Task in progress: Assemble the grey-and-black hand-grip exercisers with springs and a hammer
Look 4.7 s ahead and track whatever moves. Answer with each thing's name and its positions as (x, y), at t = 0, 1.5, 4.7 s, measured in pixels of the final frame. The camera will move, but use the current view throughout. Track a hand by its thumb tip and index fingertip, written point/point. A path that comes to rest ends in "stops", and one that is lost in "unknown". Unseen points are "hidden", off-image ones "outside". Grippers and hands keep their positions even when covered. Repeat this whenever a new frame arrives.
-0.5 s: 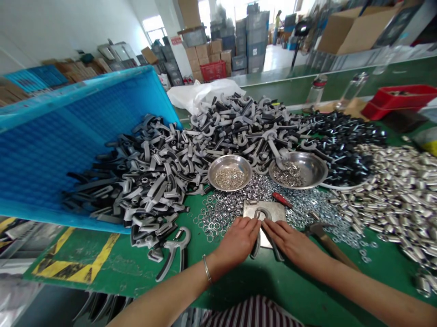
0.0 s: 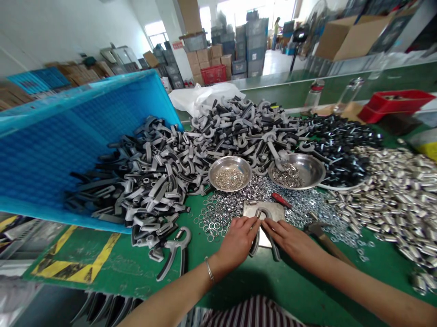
grey-and-black hand-grip exerciser: (264, 229) (266, 230) (275, 229)
wooden-handled claw hammer: (330, 246) (328, 243) (339, 250)
left hand: (254, 235)/(261, 221) (265, 216)/(262, 216) (269, 211)/(271, 212)
right hand: (279, 235)/(260, 224) (327, 235)/(318, 229) (339, 254)/(337, 267)

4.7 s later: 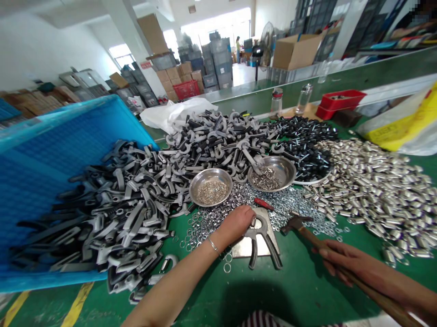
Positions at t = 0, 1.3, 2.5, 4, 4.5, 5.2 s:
small red-handled tool: (263, 203) (263, 203) (274, 210) (259, 213) stops
left hand: (254, 219)/(256, 219) (210, 191)/(211, 192) (261, 265)/(264, 263) (263, 270)/(267, 269) (258, 267)/(259, 268) (262, 232)/(259, 233)

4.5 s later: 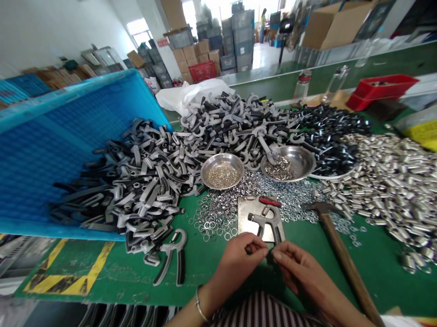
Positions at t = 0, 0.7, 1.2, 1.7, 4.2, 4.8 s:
grey-and-black hand-grip exerciser: (268, 224) (274, 228) (274, 227) (274, 229) (173, 251) (173, 251)
wooden-handled claw hammer: (337, 243) (336, 236) (349, 232) (327, 247) (304, 229) (304, 229)
grey-and-black grip handle with spring socket: hidden hidden hidden hidden (166, 193) (277, 202)
left hand: (264, 250)/(266, 251) (271, 220)/(268, 220) (264, 233)/(273, 223) (264, 232)/(273, 222) (166, 195)/(172, 188) (276, 192)/(279, 195)
right hand: (276, 251)/(277, 259) (332, 251)/(336, 235) (349, 247)/(342, 220) (336, 264)/(320, 235) (308, 188)/(316, 194) (309, 207)/(303, 207)

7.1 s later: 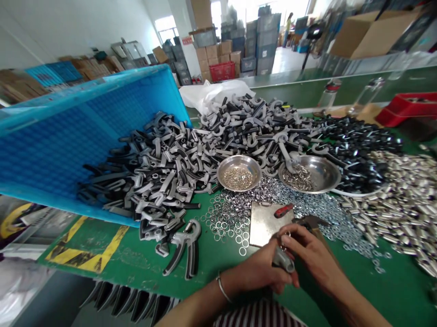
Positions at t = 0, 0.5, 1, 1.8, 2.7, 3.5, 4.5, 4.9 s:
grey-and-black grip handle with spring socket: (283, 260) (211, 236) (234, 232) (264, 240) (285, 243) (273, 230) (269, 239) (265, 244)
silver coil spring: (283, 242) (209, 213) (225, 210) (256, 224) (280, 221) (261, 207) (268, 231) (262, 230)
black-knobbed adjustment screw: hidden hidden hidden hidden (344, 185) (306, 227) (282, 245) (276, 249)
left hand: (302, 288)/(296, 253) (215, 216)/(217, 221) (236, 207)/(240, 215) (264, 224)/(266, 228) (295, 224)/(290, 234) (273, 209)/(275, 217) (277, 236)/(277, 240) (271, 236)/(269, 241)
right hand: (283, 236)/(281, 237) (242, 254)/(242, 256) (243, 250)/(243, 255) (273, 244)/(273, 240) (348, 187)/(351, 187) (317, 234)/(316, 225) (284, 242)/(282, 262) (278, 252)/(278, 283)

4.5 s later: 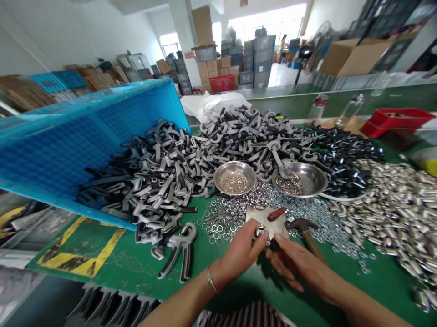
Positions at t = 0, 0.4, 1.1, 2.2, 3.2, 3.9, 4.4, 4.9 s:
wooden-handled claw hammer: (314, 249) (314, 249) (314, 249) (314, 249) (314, 249) (314, 249) (314, 249) (323, 256)
grey-and-black grip handle with spring socket: (260, 238) (257, 243) (258, 252) (259, 265) (266, 263) (265, 266) (268, 240) (265, 229)
silver coil spring: (259, 231) (254, 231) (251, 232) (254, 249) (265, 251) (262, 252) (267, 224) (271, 219)
black-knobbed adjustment screw: (272, 243) (267, 249) (267, 256) (270, 272) (275, 259) (273, 262) hidden hidden
left hand: (268, 235)/(268, 239) (262, 235)/(260, 241) (262, 238)/(261, 243) (264, 253)/(263, 257) (271, 246)/(271, 246) (271, 251)/(271, 252) (273, 231)/(274, 229) (288, 187)/(287, 189)
right hand: (274, 240)/(272, 260) (269, 250)/(269, 280) (265, 262)/(266, 262) (273, 263)/(267, 297) (274, 251)/(272, 270) (273, 250)/(267, 275) (273, 224)/(272, 221) (310, 222)/(305, 214)

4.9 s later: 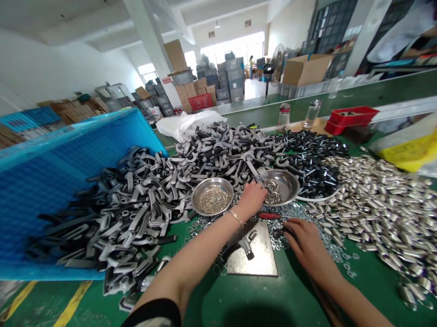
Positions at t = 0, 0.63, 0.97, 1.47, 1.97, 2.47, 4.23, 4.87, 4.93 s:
wooden-handled claw hammer: (307, 268) (306, 256) (317, 292) (308, 287) (312, 282) (303, 263) (303, 245) stops
grey-and-black grip handle with spring socket: (244, 247) (244, 247) (244, 247) (244, 247) (244, 247) (245, 249) (247, 251) (254, 305) (255, 309)
silver coil spring: (252, 235) (252, 235) (252, 235) (252, 235) (252, 235) (251, 235) (262, 241) (251, 261) (251, 262)
left hand: (263, 198)/(263, 200) (274, 195)/(274, 197) (277, 194)/(274, 193) (268, 193)/(269, 195) (251, 220)/(252, 218) (243, 234)/(244, 234) unknown
right hand: (287, 233)/(282, 224) (310, 271)/(305, 248) (319, 310)/(311, 281) (304, 293)/(298, 286) (309, 288)/(305, 282) (297, 269)/(291, 259) (254, 240)/(253, 241) (245, 274)/(252, 283) (246, 276)/(252, 284)

